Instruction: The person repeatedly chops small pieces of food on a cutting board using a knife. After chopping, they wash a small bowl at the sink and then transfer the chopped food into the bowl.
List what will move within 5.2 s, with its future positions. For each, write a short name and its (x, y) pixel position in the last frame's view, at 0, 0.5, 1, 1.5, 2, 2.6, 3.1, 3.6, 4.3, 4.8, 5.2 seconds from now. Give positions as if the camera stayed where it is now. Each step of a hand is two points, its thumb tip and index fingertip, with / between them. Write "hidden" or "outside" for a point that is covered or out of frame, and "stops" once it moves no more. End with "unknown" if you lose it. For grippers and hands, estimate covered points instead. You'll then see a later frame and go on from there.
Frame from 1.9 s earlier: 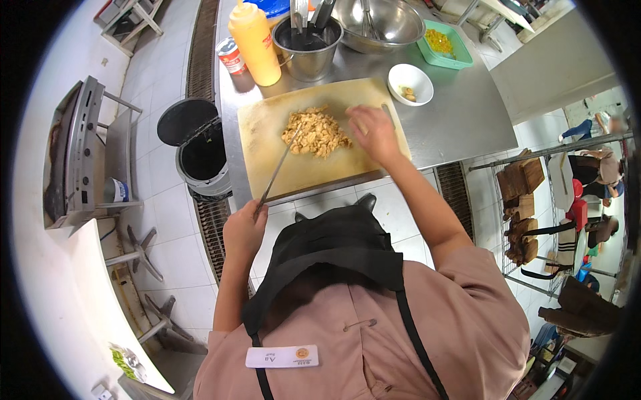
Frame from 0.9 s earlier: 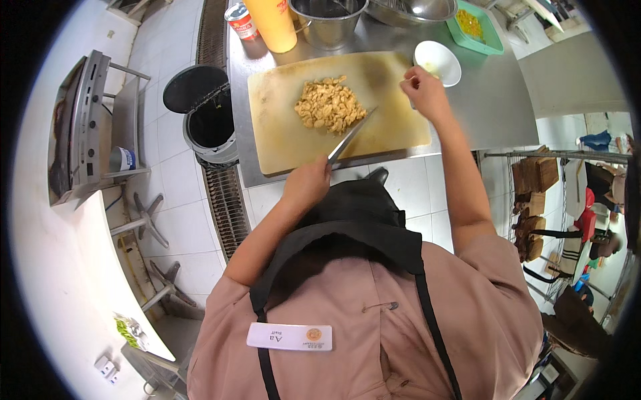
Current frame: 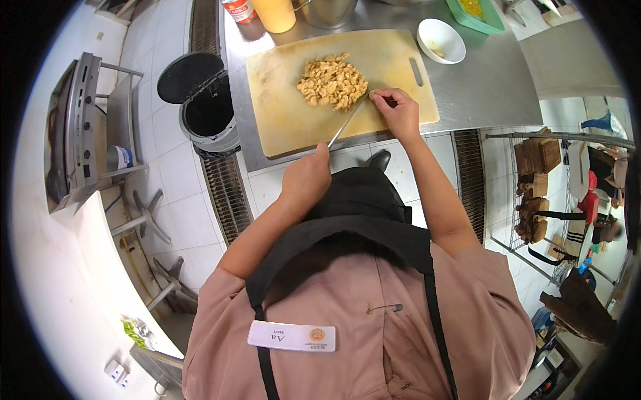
black-handled kitchen knife: (344, 125) (349, 126) (352, 126) (352, 128) (346, 125) (342, 128) (350, 120) (353, 120) (359, 131) (335, 109) (321, 107)
left hand: (322, 161)/(318, 159) (327, 162)/(324, 159) (332, 161)/(327, 160) (329, 165)/(326, 162) (331, 160)/(323, 161) (322, 166)/(318, 162) (332, 155)/(330, 149) (335, 156)/(332, 153) (340, 165)/(335, 163) (319, 143)/(312, 142) (308, 150)/(301, 150)
right hand: (376, 97)/(378, 93) (377, 97)/(379, 95) (377, 98)/(381, 96) (379, 98)/(381, 95) (384, 99)/(380, 90) (372, 101)/(375, 96) (375, 102)/(378, 98) (379, 104)/(381, 100) (382, 108)/(383, 104) (370, 91)/(370, 82) (373, 96)/(368, 82)

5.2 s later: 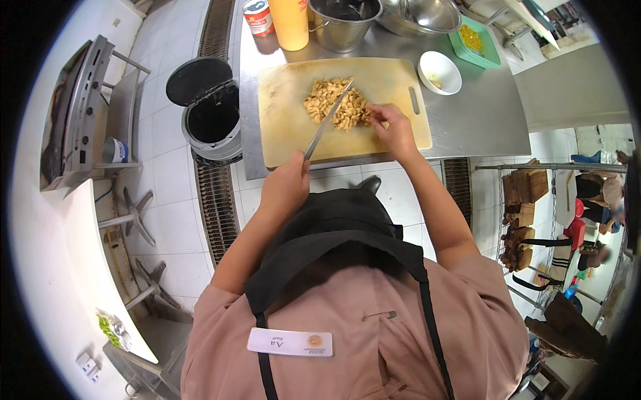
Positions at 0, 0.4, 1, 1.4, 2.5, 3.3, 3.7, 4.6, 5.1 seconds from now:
black-handled kitchen knife: (324, 125) (317, 135) (326, 136) (323, 149) (349, 149) (354, 151) (355, 154) (347, 150) (343, 150)
small tan food piece: (437, 83) (437, 83) hidden hidden (375, 124) (375, 125) (375, 125) (378, 127) (374, 126)
left hand: (308, 165)/(301, 164) (304, 173)/(296, 172) (311, 176)/(305, 171) (311, 182)/(303, 179) (324, 180)/(320, 178) (329, 183)/(327, 179) (331, 187)/(329, 182) (331, 179)/(323, 179) (324, 181)/(318, 179)
right hand: (372, 120)/(370, 107) (376, 120)/(371, 108) (428, 83)/(430, 83) (409, 58)/(410, 54) (379, 126)/(382, 124) (380, 128)/(383, 126) (381, 129)/(384, 127) (385, 131)/(382, 121) (375, 133)/(377, 127)

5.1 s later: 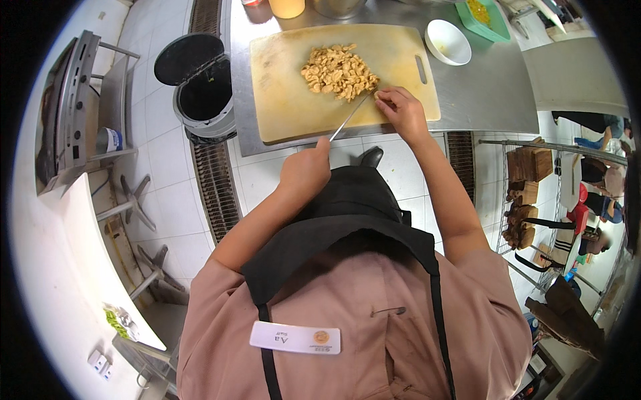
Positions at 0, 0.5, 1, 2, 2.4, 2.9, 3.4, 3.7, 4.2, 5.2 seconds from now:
black-handled kitchen knife: (346, 121) (354, 117) (356, 117) (358, 117) (362, 116) (363, 115) (359, 108) (337, 101) (288, 99) (274, 71)
left hand: (325, 154)/(319, 152) (331, 154)/(330, 146) (333, 153)/(332, 147) (336, 153)/(335, 146) (340, 147)/(338, 142) (342, 148)/(339, 143) (336, 137)/(335, 130) (311, 123)/(317, 101) (250, 142)/(252, 119) (263, 110)/(260, 91)
right hand: (380, 102)/(382, 96) (382, 100)/(384, 97) (384, 102)/(386, 97) (386, 103)/(389, 98) (387, 103)/(389, 99) (388, 104)/(390, 99) (389, 98)/(388, 92) (375, 97)/(359, 79) (385, 93)/(372, 76) (426, 86)/(427, 82)

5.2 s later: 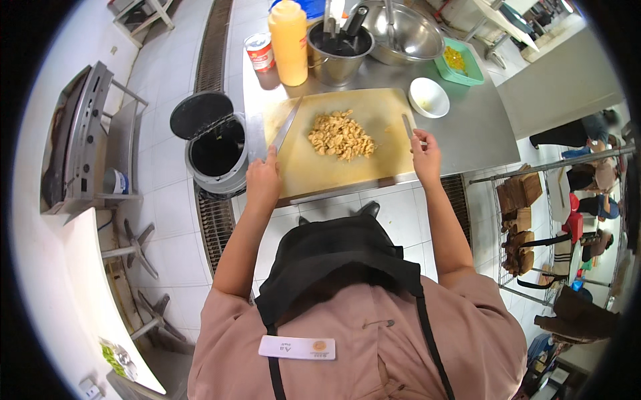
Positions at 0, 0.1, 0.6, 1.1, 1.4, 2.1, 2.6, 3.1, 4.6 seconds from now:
small white bowl: (429, 98) (429, 98) (426, 92) (370, 113) (235, 240) (193, 337) outside outside outside
left hand: (275, 165)/(271, 148) (281, 150)/(279, 133) (304, 202)/(298, 189) (326, 324)/(324, 323) (333, 363)/(332, 361) (302, 378)/(304, 375) outside outside outside
right hand: (412, 136)/(413, 132) (436, 127)/(435, 126) (430, 104)/(428, 108) (397, 105)/(387, 99) (246, 214)/(239, 204) (189, 321)/(190, 317) outside outside outside

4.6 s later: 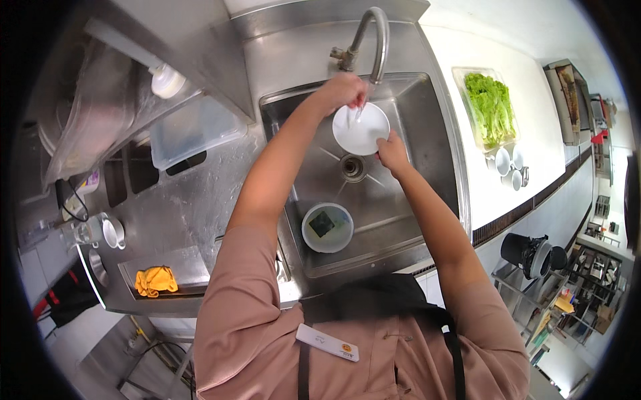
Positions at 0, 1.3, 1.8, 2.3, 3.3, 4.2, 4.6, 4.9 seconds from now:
small white bowl: (361, 128) (368, 122) (348, 120) (358, 118) (358, 116) (365, 116) (365, 121) (361, 128)
left hand: (366, 89)/(364, 96) (353, 97)/(365, 100) (345, 93)/(348, 93) (348, 95)/(354, 98) (372, 141)/(367, 125) (342, 118)/(338, 112) (350, 106)/(352, 104) (347, 115)/(345, 112)
right hand: (380, 140)/(378, 137) (389, 95)/(374, 100) (379, 94)/(359, 102) (383, 106)/(361, 104) (376, 112)/(371, 108) (371, 126)/(369, 119) (378, 115)/(381, 106) (381, 119)/(381, 107)

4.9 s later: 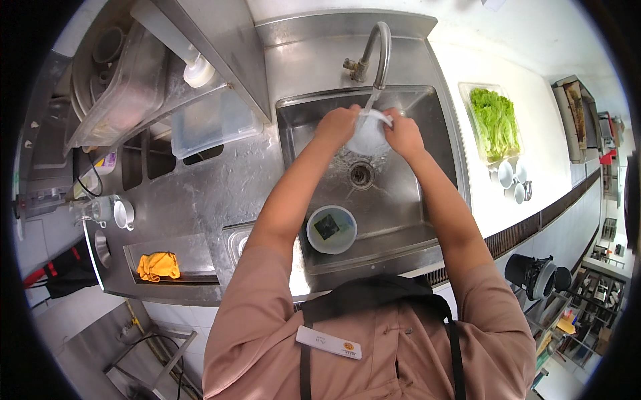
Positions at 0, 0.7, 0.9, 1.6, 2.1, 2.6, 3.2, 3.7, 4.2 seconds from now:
small white bowl: (369, 133) (368, 131) (369, 132) (368, 137) (369, 124) stops

